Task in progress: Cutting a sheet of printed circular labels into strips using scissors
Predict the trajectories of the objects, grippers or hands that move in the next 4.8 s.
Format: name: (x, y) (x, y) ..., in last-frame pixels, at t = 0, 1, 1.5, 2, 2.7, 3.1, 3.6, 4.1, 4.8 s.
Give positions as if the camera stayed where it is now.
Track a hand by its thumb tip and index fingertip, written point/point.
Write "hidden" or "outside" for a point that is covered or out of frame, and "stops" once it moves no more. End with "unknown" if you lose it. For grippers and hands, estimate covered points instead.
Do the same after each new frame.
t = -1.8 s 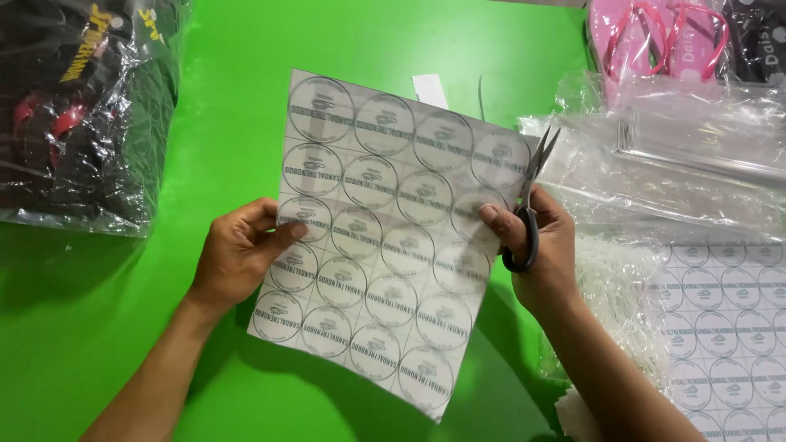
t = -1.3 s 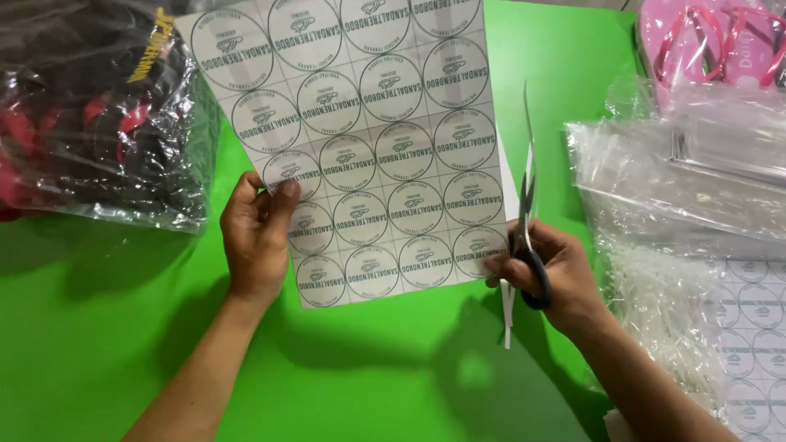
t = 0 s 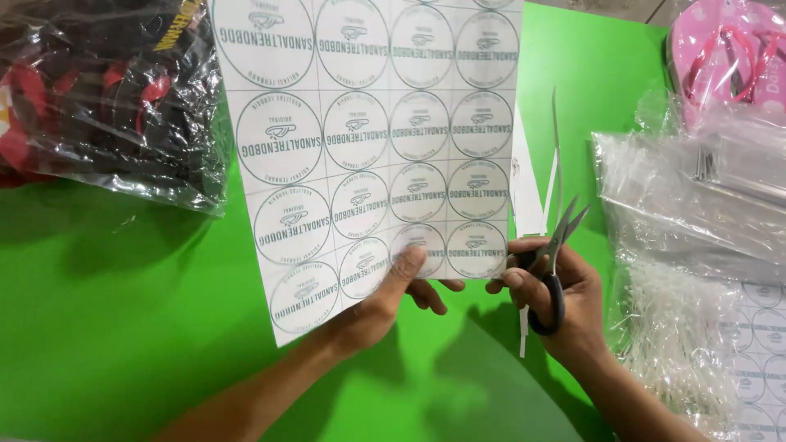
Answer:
sheet of printed circular labels: (383, 133) (426, 153) (457, 158) (462, 165) stops
black-handled scissors: (549, 264) (509, 335) (520, 341) (521, 339) (526, 342) (525, 344) (524, 343) stops
left hand: (418, 248)/(456, 246) (495, 282)/(499, 296) (519, 288)/(510, 317) (523, 294)/(531, 278) (526, 290)/(534, 315) (529, 290)/(538, 300) (525, 291)/(527, 311) (526, 294)/(505, 329) (526, 296)/(512, 332)
right hand: (508, 277)/(509, 250) (485, 353)/(482, 331) (496, 358)/(491, 339) (499, 359)/(491, 337) (505, 363)/(497, 344) (506, 364)/(497, 343) (508, 364)/(497, 347) (502, 362)/(492, 338) (498, 358)/(492, 335)

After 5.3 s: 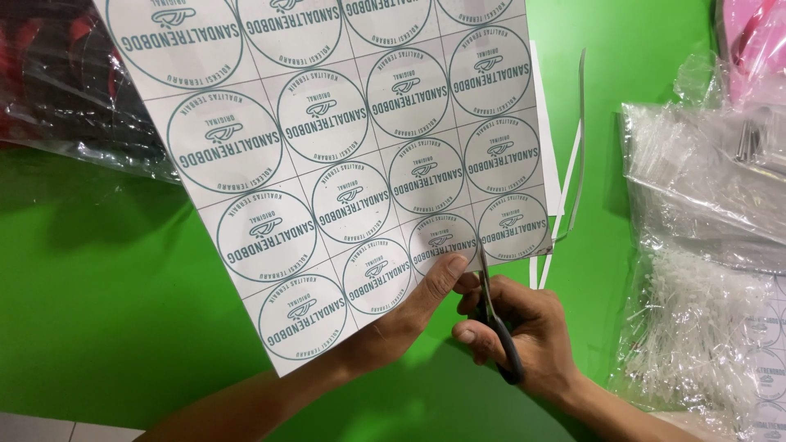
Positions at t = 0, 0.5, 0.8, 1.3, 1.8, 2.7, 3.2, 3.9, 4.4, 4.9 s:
sheet of printed circular labels: (367, 115) (367, 116) (368, 115) (424, 148) (445, 158) (422, 144) (419, 145) (408, 149) stops
black-handled scissors: (490, 307) (489, 305) (488, 304) (532, 336) (548, 341) (531, 325) (528, 323) (519, 318) stops
left hand: (461, 258)/(476, 294) (460, 257)/(473, 297) (458, 256)/(470, 300) (497, 280)/(474, 331) (517, 295)/(493, 335) (499, 287)/(483, 329) (496, 288)/(478, 328) (495, 287)/(510, 363) (494, 290)/(509, 365) (492, 293)/(502, 357)
right hand: (457, 331)/(470, 324) (457, 329)/(473, 328) (455, 327)/(474, 329) (494, 356)/(511, 358) (512, 361)/(525, 359) (497, 343)/(509, 347) (494, 343)/(508, 350) (487, 342)/(497, 339) (486, 339)/(497, 342) (481, 337)/(497, 342)

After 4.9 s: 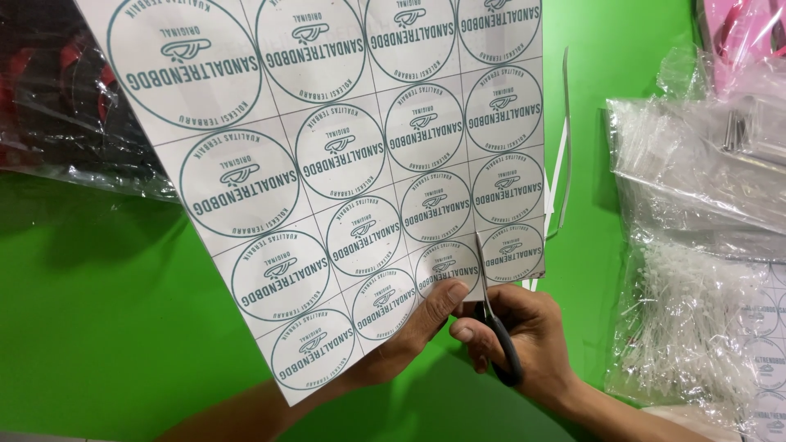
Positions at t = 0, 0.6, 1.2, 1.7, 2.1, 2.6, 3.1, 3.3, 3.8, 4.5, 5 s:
sheet of printed circular labels: (384, 140) (383, 139) (370, 125) (364, 140) (366, 144) (368, 144) (372, 146) (372, 149) stops
black-handled scissors: (488, 304) (489, 310) (471, 281) (473, 286) (473, 289) (475, 289) (476, 288) (471, 282) stops
left hand: (470, 287)/(476, 346) (453, 269)/(441, 306) (436, 271)/(444, 310) (452, 288)/(450, 321) (451, 292)/(449, 335) (448, 293)/(459, 338) (449, 296)/(463, 337) (453, 297)/(450, 339) (459, 300)/(466, 329) (453, 301)/(485, 315) (449, 299)/(485, 314)
right hand: (456, 326)/(470, 329) (460, 336)/(466, 326) (444, 303)/(447, 297) (441, 311)/(452, 305) (444, 312)/(455, 311) (446, 311)/(458, 314) (447, 312)/(464, 315) (442, 308)/(449, 301) (444, 304)/(455, 306) (442, 302)/(454, 307) (440, 299)/(470, 312)

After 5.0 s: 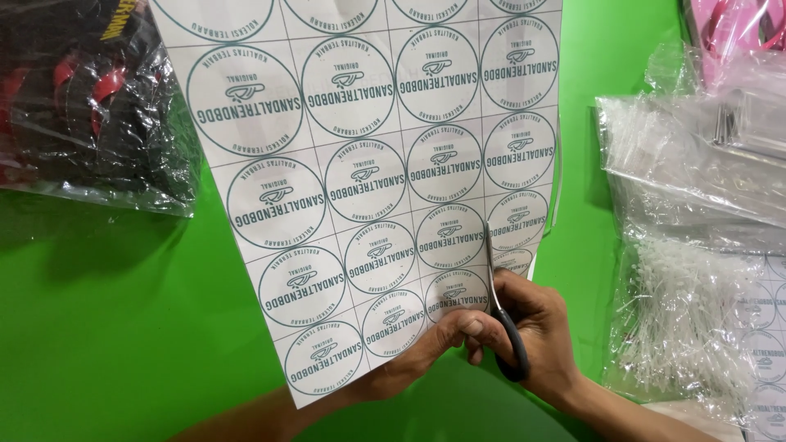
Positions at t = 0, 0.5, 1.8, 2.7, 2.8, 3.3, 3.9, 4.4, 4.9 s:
sheet of printed circular labels: (407, 169) (409, 167) (406, 171) (419, 182) (419, 182) (418, 183) (428, 189) (435, 196) (435, 195)
black-handled scissors: (495, 300) (496, 288) (493, 288) (503, 292) (503, 292) (502, 291) (504, 289) stops
left hand: (471, 316)/(505, 336) (479, 313)/(508, 328) (469, 307)/(505, 335) (480, 335)/(457, 363) (479, 335)/(458, 360) (472, 330)/(472, 357) (480, 335)/(460, 367) (479, 340)/(474, 358) (481, 341)/(467, 367)
right hand: (461, 315)/(490, 332) (466, 308)/(480, 314) (462, 309)/(476, 316) (473, 307)/(487, 319) (473, 306)/(484, 319) (468, 308)/(478, 314) (469, 304)/(484, 313) (474, 301)/(481, 297) (476, 300)/(490, 307)

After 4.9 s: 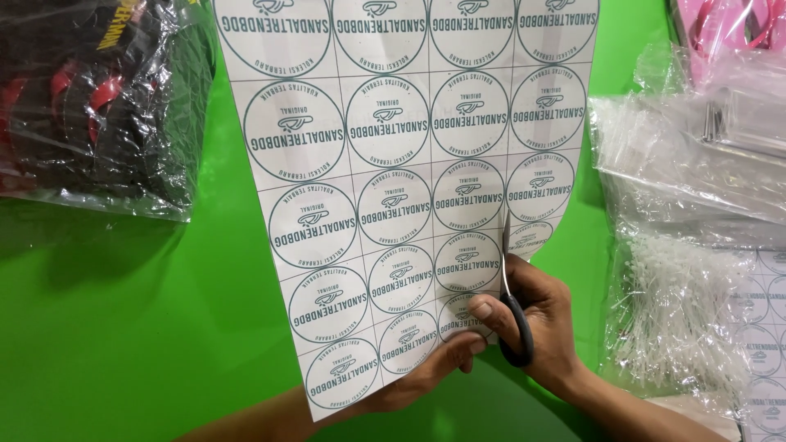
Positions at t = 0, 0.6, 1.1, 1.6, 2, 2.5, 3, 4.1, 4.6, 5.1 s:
sheet of printed circular labels: (432, 196) (430, 198) (432, 199) (433, 203) (435, 205) (430, 204) (431, 204) (434, 208) (435, 208) (441, 213)
left hand: (481, 340)/(467, 365) (482, 341)/(471, 364) (481, 345)/(488, 354) (482, 344)/(470, 365) (482, 346)/(478, 360) (476, 349)/(478, 360) (480, 342)/(469, 363) (479, 347)/(468, 367) (474, 350)/(481, 354) (480, 351)/(471, 368)
right hand: (475, 300)/(489, 306) (471, 299)/(494, 311) (471, 301)/(491, 311) (477, 294)/(479, 292) (479, 297)/(485, 297) (475, 295)/(479, 294) (472, 291)/(489, 304) (477, 289)/(488, 297) (473, 289)/(479, 289) (480, 285)/(486, 286)

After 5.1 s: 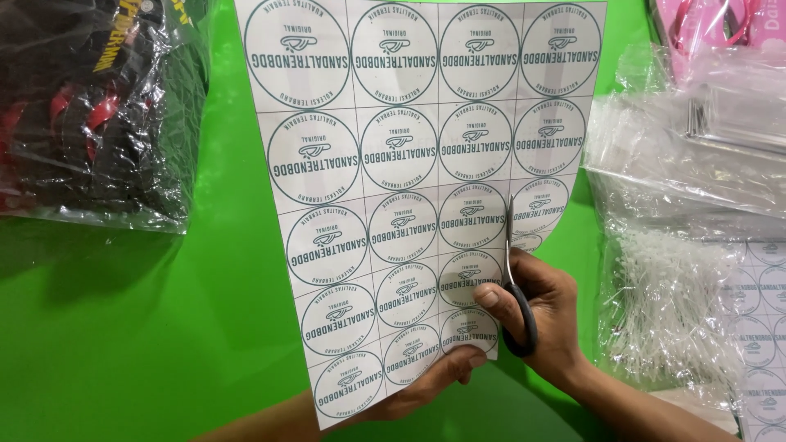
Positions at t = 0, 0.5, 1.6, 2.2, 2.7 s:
left hand: (481, 352)/(472, 370) (484, 352)/(467, 375) (472, 366)/(483, 365) (462, 360)/(478, 363) (465, 374)/(484, 362)
right hand: (479, 287)/(484, 288) (479, 286)/(487, 293) (481, 281)/(501, 297) (477, 280)/(488, 291) (483, 279)/(486, 280)

